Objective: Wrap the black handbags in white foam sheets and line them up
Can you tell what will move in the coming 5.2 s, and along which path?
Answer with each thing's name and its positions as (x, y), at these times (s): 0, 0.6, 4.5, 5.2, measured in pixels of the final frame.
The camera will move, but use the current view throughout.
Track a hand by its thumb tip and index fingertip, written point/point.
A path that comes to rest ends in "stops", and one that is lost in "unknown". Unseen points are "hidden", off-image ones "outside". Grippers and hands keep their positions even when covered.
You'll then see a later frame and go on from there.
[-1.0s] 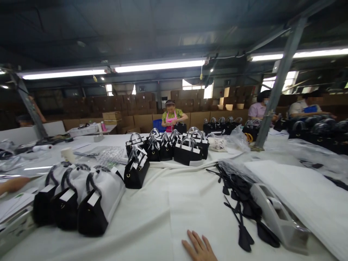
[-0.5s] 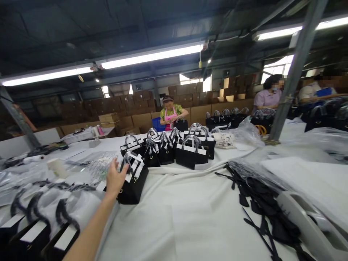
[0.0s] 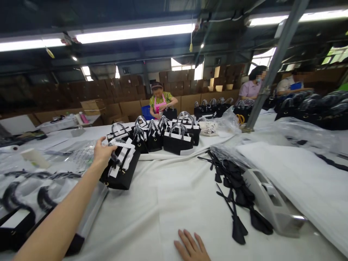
black handbag: (122, 166) outside (191, 259) outside
white foam sheet: (177, 214) hidden (181, 231) (186, 220)
left hand: (119, 146)/(107, 136) (163, 242)/(160, 224) (183, 223)/(189, 226) (187, 238)/(184, 233)

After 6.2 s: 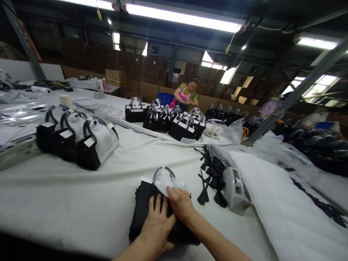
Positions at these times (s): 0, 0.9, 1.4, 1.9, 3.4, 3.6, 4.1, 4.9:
black handbag: (163, 214) (165, 214) (164, 215) (165, 219) (165, 222) (164, 209) stops
white foam sheet: (165, 183) (165, 181) (162, 191) (168, 194) (168, 205) (167, 192) (164, 191) outside
left hand: (177, 250)/(179, 207) (163, 200)/(164, 184) (179, 246)/(177, 205) (161, 208)/(170, 205) (175, 252)/(180, 219) (174, 239)/(178, 209) (172, 236)/(172, 202) (173, 234)/(174, 204)
right hand: (171, 195)/(167, 195) (178, 185)/(174, 178) (171, 196)/(168, 192) (178, 203)/(171, 199) (172, 180)/(173, 176) (172, 175)/(172, 172) (169, 185)/(168, 180) outside

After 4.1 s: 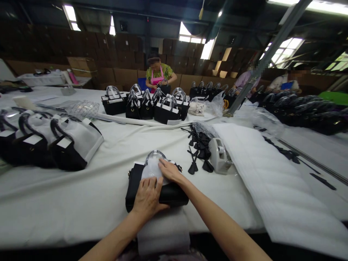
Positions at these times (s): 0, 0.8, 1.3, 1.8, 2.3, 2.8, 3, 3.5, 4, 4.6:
black handbag: (157, 186) (156, 185) (154, 188) (152, 184) (152, 185) (148, 187) (151, 188) (151, 190) (154, 191) (152, 188)
white foam sheet: (155, 170) (160, 239) (148, 246) (147, 203) (152, 202) (148, 207) (151, 203) (154, 198) stops
left hand: (167, 204)/(163, 177) (167, 202)/(165, 179) (164, 206)/(166, 182) (157, 190)/(161, 181) (154, 188)/(153, 190) (153, 193)/(161, 189) (149, 190)/(158, 187) (143, 185)/(149, 189) (146, 182)/(144, 186) (147, 179)/(144, 181)
right hand: (159, 164)/(158, 160) (193, 249)/(178, 238) (171, 259)/(163, 246) (158, 186)/(156, 186) (164, 186)/(162, 187) (159, 192)/(156, 190) (159, 186)/(160, 185) (166, 177)/(169, 184) (169, 175)/(171, 181) (153, 180)/(158, 182)

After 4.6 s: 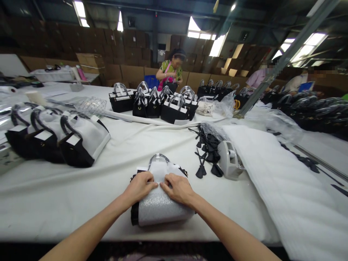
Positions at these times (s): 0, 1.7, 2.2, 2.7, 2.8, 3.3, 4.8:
white foam sheet: (163, 202) hidden (165, 194) (167, 196) (167, 196) (165, 196) (163, 194)
piece of clear tape: hidden hidden hidden (247, 182) (248, 184) (209, 188) (171, 181)
right hand: (161, 184)/(166, 186) (242, 159)/(243, 161) (244, 163)/(245, 170) (242, 179)/(240, 184) (242, 183)/(239, 189) (213, 187)/(208, 188) (174, 184)/(168, 180)

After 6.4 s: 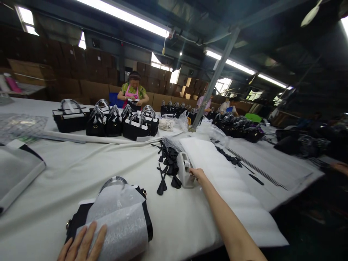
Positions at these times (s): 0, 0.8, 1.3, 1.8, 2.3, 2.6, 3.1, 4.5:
black handbag: hidden hidden (115, 221) (109, 224) (108, 224) (108, 223) (109, 223) (113, 223)
white foam sheet: hidden hidden (120, 222) (114, 227) stops
piece of clear tape: hidden (193, 185) (183, 182) (92, 226) (92, 214) (95, 211) (99, 198) hidden
right hand: (190, 166)/(191, 171) (192, 184)/(190, 189) (181, 185)/(180, 190) (98, 226)/(99, 229) (98, 214)/(98, 210) (97, 213)/(98, 205) (98, 192)/(104, 190) (136, 196)/(148, 187)

